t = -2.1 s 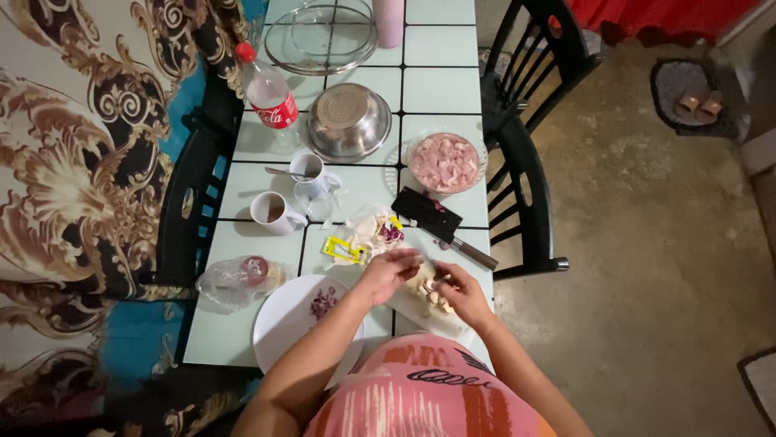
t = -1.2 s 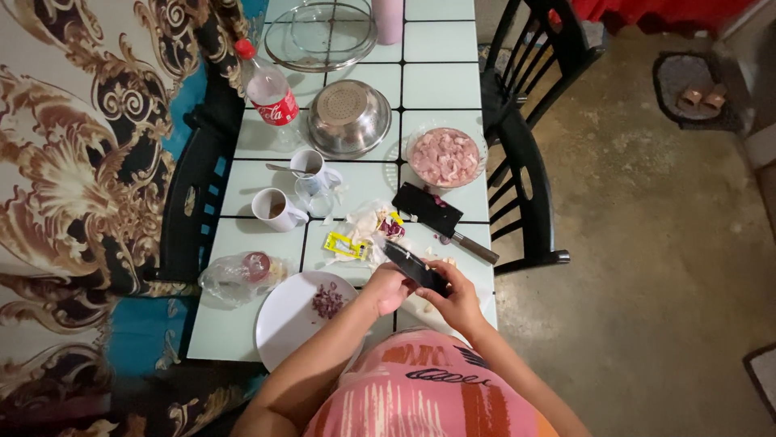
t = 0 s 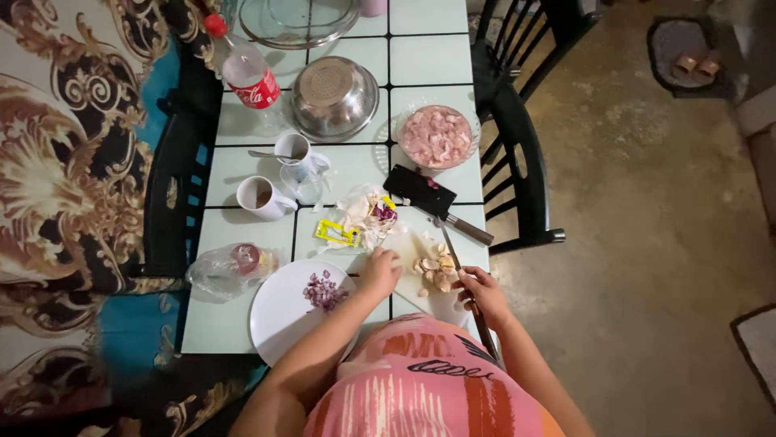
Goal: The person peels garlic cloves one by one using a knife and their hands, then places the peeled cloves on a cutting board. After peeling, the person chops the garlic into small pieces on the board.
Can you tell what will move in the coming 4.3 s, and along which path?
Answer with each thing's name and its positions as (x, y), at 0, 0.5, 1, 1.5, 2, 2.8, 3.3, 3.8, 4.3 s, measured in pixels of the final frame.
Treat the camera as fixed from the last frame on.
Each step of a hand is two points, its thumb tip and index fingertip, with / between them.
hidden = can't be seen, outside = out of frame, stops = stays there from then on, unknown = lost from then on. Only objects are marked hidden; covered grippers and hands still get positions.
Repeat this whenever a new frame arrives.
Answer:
dark pointed kitchen knife: (467, 291) (475, 289) (463, 285) (463, 288) (442, 286) (452, 287) (461, 297) (457, 293) (457, 286)
left hand: (400, 267)/(397, 259) (409, 247)/(410, 245) (431, 266)/(431, 261) (416, 251)/(414, 253) (410, 258)/(413, 241) (394, 240)/(397, 230) (408, 278)/(413, 265) (398, 242)/(401, 241) (376, 226)/(379, 222)
right hand: (459, 272)/(457, 270) (471, 270)/(468, 269) (456, 268)/(453, 266) (452, 271)/(451, 267) (426, 278)/(429, 259) (440, 272)/(440, 255) (447, 274)/(448, 263) stops

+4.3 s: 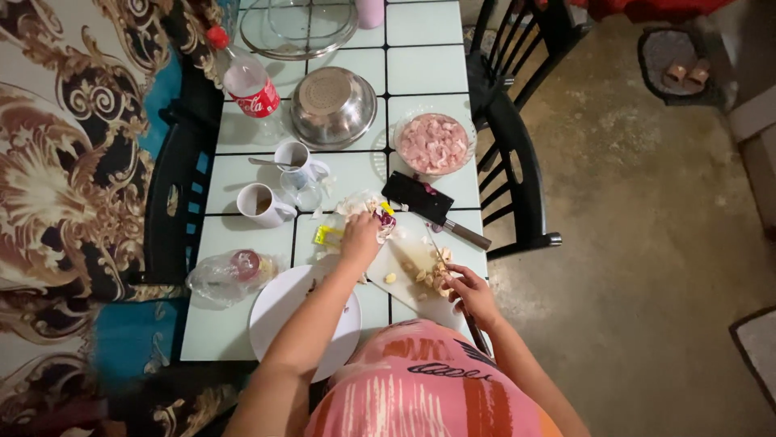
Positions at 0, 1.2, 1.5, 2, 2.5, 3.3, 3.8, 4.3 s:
dark pointed kitchen knife: (457, 291) (429, 278) (426, 275) (432, 271) (430, 268) (425, 259) (424, 253) (398, 249)
garlic clove: hidden (407, 254) (403, 259) (419, 262) (419, 261) (413, 254) (393, 236) (381, 240)
left hand: (376, 233)/(378, 228) (420, 256)/(419, 248) (417, 257)/(414, 253) (421, 264)/(422, 257) (421, 261)/(420, 254) (412, 248)/(415, 244) (387, 236)/(391, 230) (384, 235)/(382, 232)
right hand: (446, 277)/(446, 267) (420, 281)/(423, 250) (413, 283)/(419, 250) (426, 276)/(429, 253) (425, 273)/(427, 253) (424, 266)/(420, 249) (421, 251)/(418, 238) (389, 262)/(393, 229)

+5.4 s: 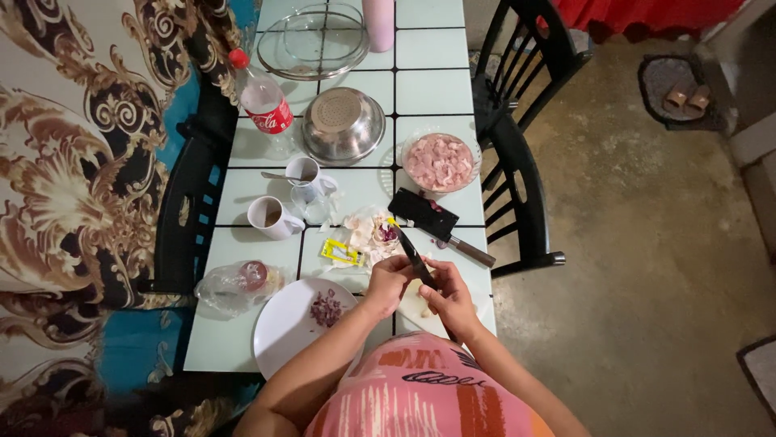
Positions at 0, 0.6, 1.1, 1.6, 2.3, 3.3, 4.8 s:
dark pointed kitchen knife: (426, 277) (432, 273) (432, 275) (428, 270) (414, 269) (393, 256) (402, 259)
garlic clove: (410, 267) (420, 266) (423, 266) (419, 263) (386, 243) (376, 238) (382, 234)
left hand: (424, 267)/(420, 261) (429, 269)/(425, 258) (419, 263)/(420, 257) (422, 262)/(417, 253) (388, 250)/(383, 236) (381, 235)/(380, 226) (375, 233)/(380, 222)
right hand: (419, 288)/(427, 261) (423, 282)/(433, 259) (432, 283)/(433, 267) (425, 275)/(427, 263) (405, 250)/(404, 236) (384, 253)/(384, 227) (395, 251)/(391, 231)

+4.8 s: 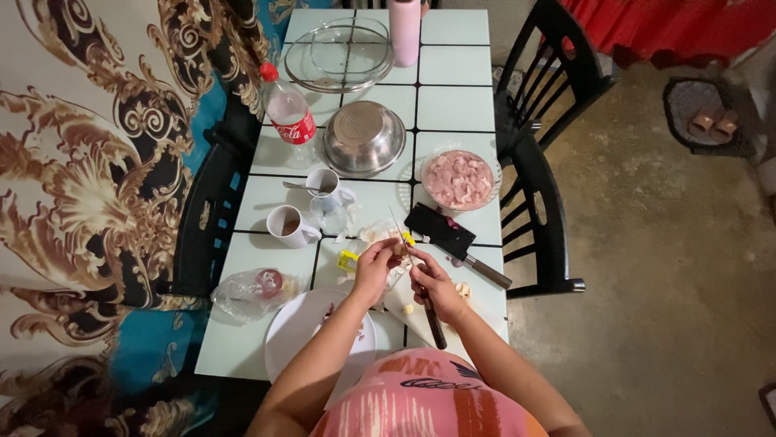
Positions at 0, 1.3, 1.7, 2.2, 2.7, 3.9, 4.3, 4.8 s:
dark pointed kitchen knife: (418, 277) (406, 272) (408, 269) (426, 271) (450, 273) (472, 317) (449, 308) (438, 293)
garlic clove: (399, 250) (388, 252) (388, 251) (391, 243) (401, 301) (408, 308) stops
garlic clove: hidden hidden hidden hidden hidden (428, 282) (422, 277) (410, 264)
left hand: (392, 248)/(397, 238) (399, 247)/(397, 240) (395, 254)/(396, 245) (387, 246)/(388, 238) (403, 298)/(408, 297) (424, 288)/(431, 277) (428, 286)/(428, 253) (422, 270)/(418, 240)
right hand: (412, 269)/(408, 248) (398, 269)/(399, 241) (400, 266)/(401, 243) (417, 259)/(420, 242) (441, 266)/(446, 251) (459, 297)/(456, 283) (442, 312)/(440, 282) (431, 296)/(429, 271)

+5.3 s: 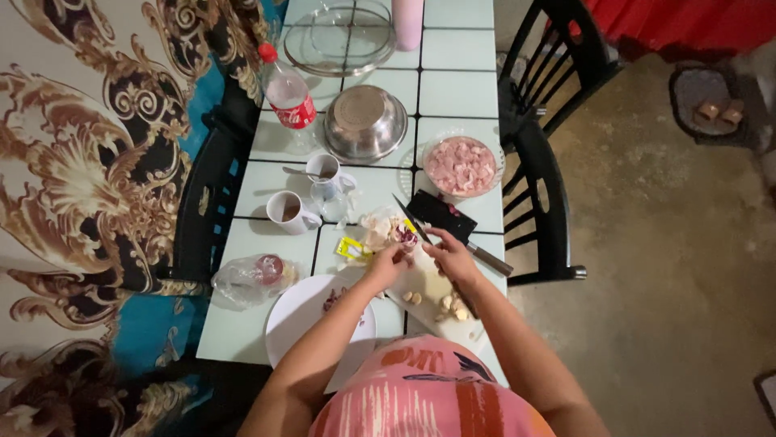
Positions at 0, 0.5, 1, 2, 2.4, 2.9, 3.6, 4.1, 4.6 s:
dark pointed kitchen knife: (434, 254) (432, 239) (458, 261) (426, 276) (420, 271) (410, 267) (414, 259) (416, 250) (424, 247)
garlic clove: (406, 252) (414, 296) hidden hidden hidden hidden hidden hidden hidden
garlic clove: hidden hidden hidden hidden hidden hidden (396, 251) (400, 246) (405, 278)
left hand: (410, 262)/(411, 250) (411, 298)/(414, 299) (419, 301)/(417, 295) (405, 256)/(407, 247) (398, 254)/(398, 249) (401, 251)/(401, 242) (401, 246)/(399, 240) (393, 244)/(396, 235) (403, 280)/(406, 272)
right hand: (423, 245)/(426, 231) (415, 244)/(420, 221) (449, 255)/(453, 239) (410, 285)/(412, 251) (406, 278)/(408, 251) (404, 278)/(403, 244) (404, 266)/(405, 243) (411, 236)/(406, 234) (416, 245)/(416, 230)

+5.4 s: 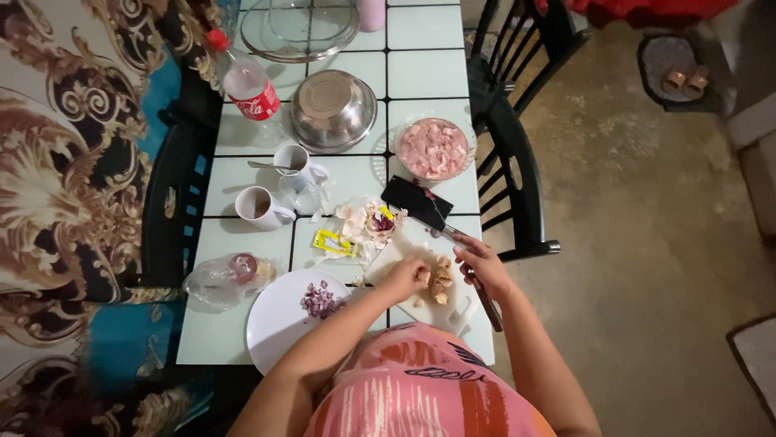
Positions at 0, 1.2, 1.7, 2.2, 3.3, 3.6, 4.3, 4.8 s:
dark pointed kitchen knife: (463, 256) (435, 254) (434, 249) (427, 236) (378, 229) (387, 237) (390, 231) (430, 237)
garlic clove: hidden (418, 255) (419, 252) (392, 238) (360, 226) (365, 221) (370, 224) (403, 278)
left hand: (426, 291)/(428, 272) (385, 227)/(381, 212) (418, 263)/(414, 249) (392, 244)/(390, 232) (360, 215)/(362, 207) (358, 214)/(358, 206) (366, 220)/(363, 211) (402, 276)/(405, 270)
right hand: (455, 250)/(454, 238) (422, 260)/(420, 249) (418, 258)/(420, 240) (409, 244)/(414, 225) (366, 239)/(363, 207) (380, 245)/(376, 210) (382, 236)/(379, 210) (417, 234)/(420, 221)

